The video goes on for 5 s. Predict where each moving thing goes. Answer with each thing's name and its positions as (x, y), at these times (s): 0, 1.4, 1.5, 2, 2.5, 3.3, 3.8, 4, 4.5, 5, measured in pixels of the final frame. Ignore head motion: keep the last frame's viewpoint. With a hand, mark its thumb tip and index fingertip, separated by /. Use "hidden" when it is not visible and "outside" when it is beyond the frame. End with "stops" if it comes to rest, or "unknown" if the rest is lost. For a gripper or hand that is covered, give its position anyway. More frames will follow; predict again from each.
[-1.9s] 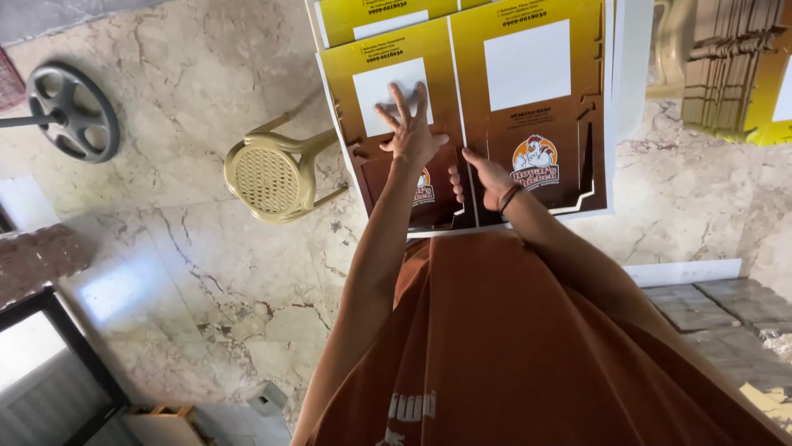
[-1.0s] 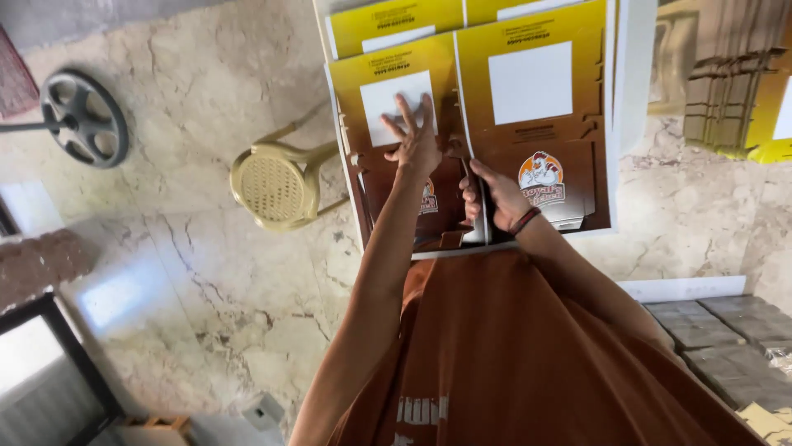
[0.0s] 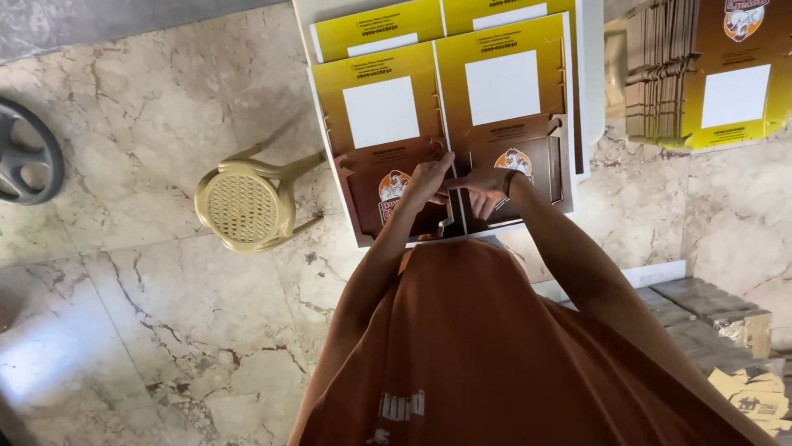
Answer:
stack of brown and yellow printed die-cut sheets: (447, 136) (448, 126) (448, 125) (445, 125) (443, 136) (445, 135) (448, 126) (447, 118) (444, 125) (443, 127)
left hand: (452, 154)/(449, 170) (459, 137)/(474, 152) (456, 136)/(470, 148) (437, 132)/(454, 140) (437, 136)/(456, 144) (448, 132)/(463, 131) (448, 122)/(462, 126) (442, 120)/(455, 127) (442, 134)/(453, 145) (445, 133)/(454, 145)
right hand: (441, 184)/(458, 206) (457, 140)/(484, 151) (456, 140)/(484, 152) (463, 137)/(482, 151) (449, 142)/(460, 139) (591, 101)/(586, 102) outside (550, 24)/(548, 20) (456, 132)/(460, 124) (461, 125)/(461, 120)

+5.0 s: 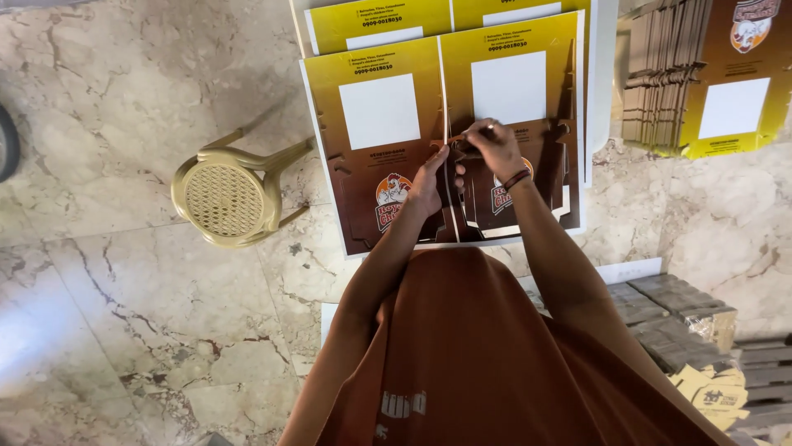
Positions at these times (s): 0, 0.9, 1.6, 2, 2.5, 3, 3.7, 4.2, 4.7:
stack of brown and yellow printed die-cut sheets: (447, 139) (451, 149) (453, 138) (451, 146) (440, 141) (426, 169) (431, 219) (456, 159) (478, 152)
left hand: (449, 146)/(457, 158) (457, 146)/(464, 157) (460, 138)/(466, 158) (471, 142)/(458, 167) (369, 66)/(354, 38) (330, 188)/(306, 178) (383, 316)/(388, 304) (474, 270)/(466, 265) (380, 229)/(350, 237)
right hand: (464, 137)/(465, 131) outside (443, 131)/(456, 138) (445, 127)/(461, 136) (478, 230)/(467, 240) (485, 216)/(479, 221) (545, 271)/(531, 258) (637, 185)/(602, 194) (551, 247)/(553, 236)

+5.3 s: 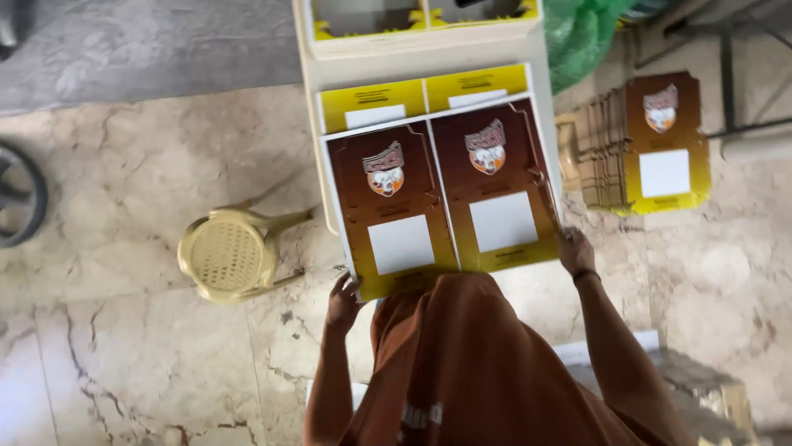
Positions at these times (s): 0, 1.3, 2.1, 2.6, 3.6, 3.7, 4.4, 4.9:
stack of brown and yellow printed die-cut sheets: (444, 192) (426, 178) (423, 180) (418, 179) (423, 177) (427, 177) (420, 182) (419, 189)
left hand: (356, 279)/(355, 270) (515, 232)/(500, 189) (516, 233)/(511, 189) (497, 232)/(515, 193) (495, 226)/(520, 191) (490, 221)/(519, 192) (445, 235)/(484, 245) (438, 235)/(483, 245)
right hand: (558, 233)/(560, 240) (528, 244)/(532, 240) (534, 242)/(531, 241) (527, 242)/(530, 245) (525, 250)/(524, 250) (524, 245)/(543, 265) (468, 250)/(461, 262) (464, 250)/(458, 265)

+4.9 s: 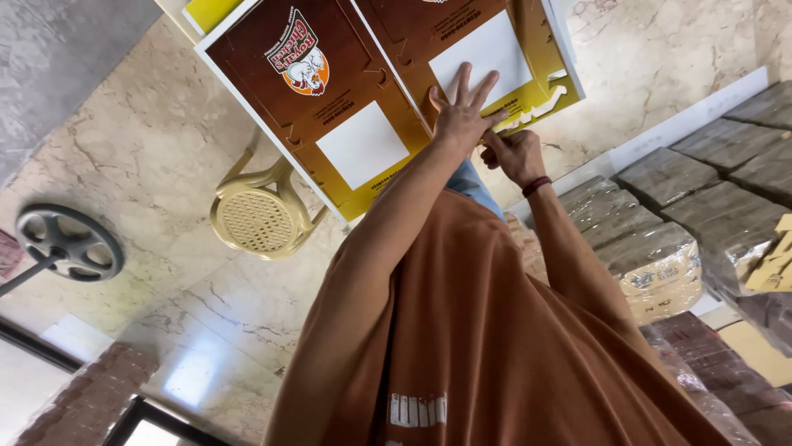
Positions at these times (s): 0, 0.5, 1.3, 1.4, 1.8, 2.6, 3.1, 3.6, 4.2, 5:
stack of brown and yellow printed die-cut sheets: (396, 77) (391, 73) (396, 75) (394, 73) (391, 70) (391, 69) (390, 66) (383, 68) (389, 62) (388, 57)
brown and yellow chicken box blanks: hidden hidden hidden hidden hidden hidden hidden (468, 35) (504, 7) outside
left hand: (445, 122)/(507, 106) (447, 113)/(506, 109) (448, 108)/(506, 107) (449, 108)/(507, 107) (436, 95)/(495, 98) (447, 120)/(494, 80) (458, 112)/(502, 67) (481, 116)/(485, 79) (541, 119)/(541, 106) (540, 110)/(540, 88)
right hand: (484, 132)/(482, 153) (458, 154)/(454, 162) (450, 157)/(455, 173) (452, 158)/(456, 172) (447, 144)/(446, 152) (450, 139)/(449, 134) (442, 158)/(441, 163) (466, 135)/(464, 141) (565, 91)/(546, 98) outside

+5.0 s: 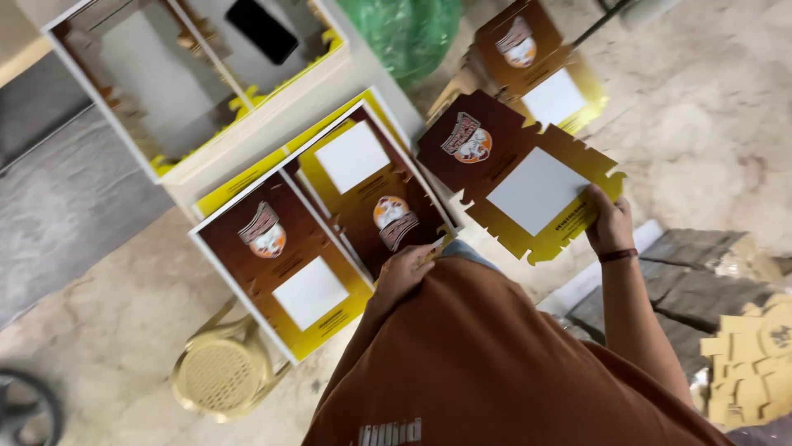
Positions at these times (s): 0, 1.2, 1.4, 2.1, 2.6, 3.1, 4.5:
stack of brown and yellow printed die-cut sheets: (328, 229) (330, 228) (330, 228) (330, 228) (339, 217) (330, 223) (341, 226)
brown and yellow chicken box blanks: (517, 176) (569, 26) (565, 29) (548, 32) (492, 110) (492, 110) hidden
left hand: (432, 260)/(431, 246) (435, 361)/(425, 361) (440, 359)/(430, 356) (391, 329)/(369, 342) (304, 338)/(290, 338) (306, 310)/(271, 302) (356, 294)/(339, 252)
right hand: (588, 180)/(588, 188) (554, 26)/(576, 11) (535, 12)/outside (535, 46)/(553, 27) (459, 230)/(449, 242) (365, 289)/(365, 292) (374, 290)/(384, 292)

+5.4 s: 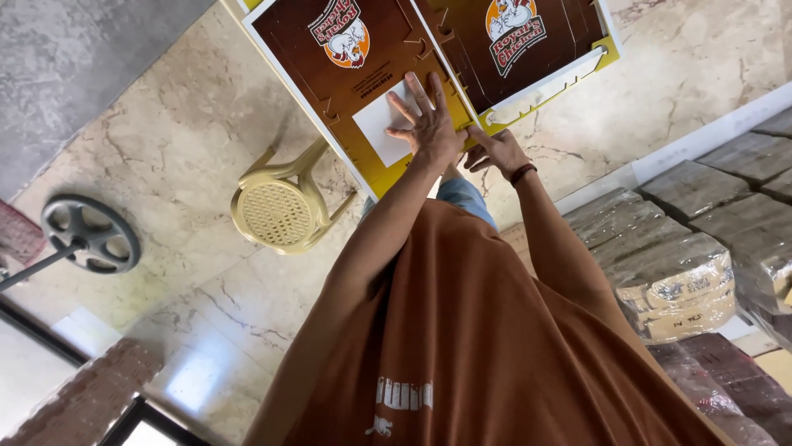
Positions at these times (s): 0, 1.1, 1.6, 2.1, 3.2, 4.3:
stack of brown and yellow printed die-cut sheets: (429, 37) (431, 44) (427, 58) (441, 73) (438, 89) (437, 84)
left hand: (472, 131)/(431, 75) (396, 150)/(443, 133) (396, 148)/(441, 130) (374, 148)/(433, 147) (372, 153)/(425, 140) (375, 152)/(430, 139)
right hand: (469, 128)/(464, 154) (431, 154)/(437, 171) (427, 156)/(426, 172) (397, 179)/(406, 202) (377, 192)/(370, 208) (376, 187)/(372, 224)

